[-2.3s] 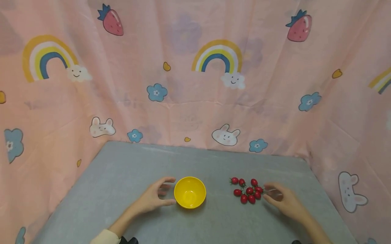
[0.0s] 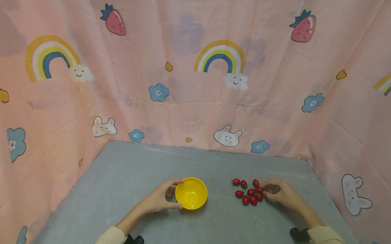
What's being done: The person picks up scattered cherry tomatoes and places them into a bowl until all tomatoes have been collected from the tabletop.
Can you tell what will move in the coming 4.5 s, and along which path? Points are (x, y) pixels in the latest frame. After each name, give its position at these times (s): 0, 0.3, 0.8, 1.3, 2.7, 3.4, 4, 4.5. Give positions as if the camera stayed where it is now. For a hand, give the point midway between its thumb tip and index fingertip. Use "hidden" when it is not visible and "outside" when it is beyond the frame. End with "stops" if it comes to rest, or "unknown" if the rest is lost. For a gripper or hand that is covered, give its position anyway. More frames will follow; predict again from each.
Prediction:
red cherry tomato: (260, 190) (261, 189) (260, 184) (254, 180) (221, 176) (210, 180) (202, 189) (191, 192)
right hand: (266, 190) (268, 189) (267, 185) (262, 181) (229, 177) (219, 180) (214, 184) (226, 181)

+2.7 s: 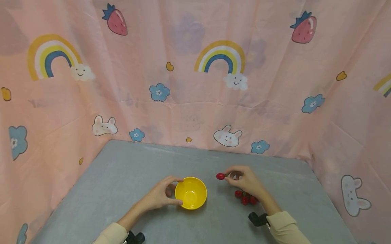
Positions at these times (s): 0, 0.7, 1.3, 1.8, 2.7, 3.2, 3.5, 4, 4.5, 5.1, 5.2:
red cherry tomato: (221, 176) (209, 180) (202, 188) (190, 191) stops
right hand: (229, 177) (219, 180) (214, 183) (226, 181) (261, 178) (262, 181) stops

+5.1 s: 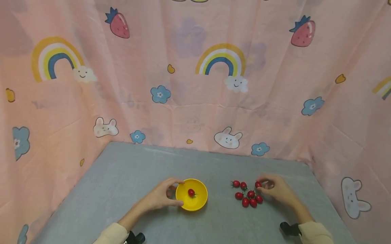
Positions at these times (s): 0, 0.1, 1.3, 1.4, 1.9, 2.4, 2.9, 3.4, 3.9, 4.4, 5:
red cherry tomato: (258, 184) (258, 184) (234, 175) (231, 175) (219, 178) (211, 178) (208, 184) (205, 190) (191, 201) stops
right hand: (261, 184) (261, 184) (237, 176) (235, 175) (223, 177) (215, 178) (212, 184) (209, 189) (218, 187) (236, 186) (258, 188)

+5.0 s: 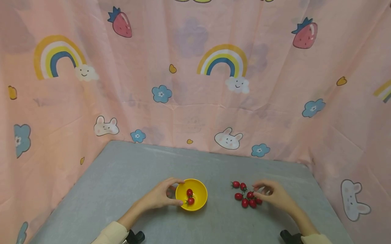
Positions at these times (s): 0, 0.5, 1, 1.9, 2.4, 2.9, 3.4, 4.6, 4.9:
red cherry tomato: (258, 201) (258, 201) (258, 201) (260, 195) (259, 187) (248, 182) (238, 179) (210, 186) (207, 190)
right hand: (257, 189) (262, 196) (261, 198) (263, 195) (262, 188) (252, 182) (241, 180) (214, 187) (211, 191)

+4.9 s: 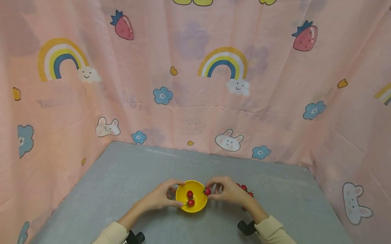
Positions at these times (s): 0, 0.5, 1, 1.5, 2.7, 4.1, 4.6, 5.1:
red cherry tomato: (207, 191) (196, 203) stops
red cherry tomato: (253, 206) (253, 206) (253, 206) (253, 206) (253, 205) (246, 191) (232, 184) (220, 183)
right hand: (211, 192) (217, 191) (233, 190) (253, 194) (255, 204) (249, 190) (237, 185) (224, 185)

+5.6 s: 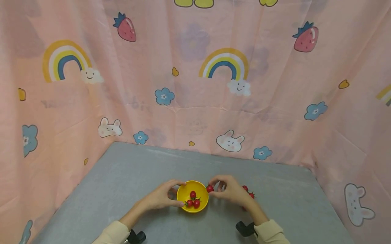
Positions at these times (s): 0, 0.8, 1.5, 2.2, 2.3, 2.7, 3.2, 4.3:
red cherry tomato: (210, 188) (201, 198) stops
right hand: (214, 189) (220, 188) (247, 188) (256, 193) (255, 194) (253, 195) stops

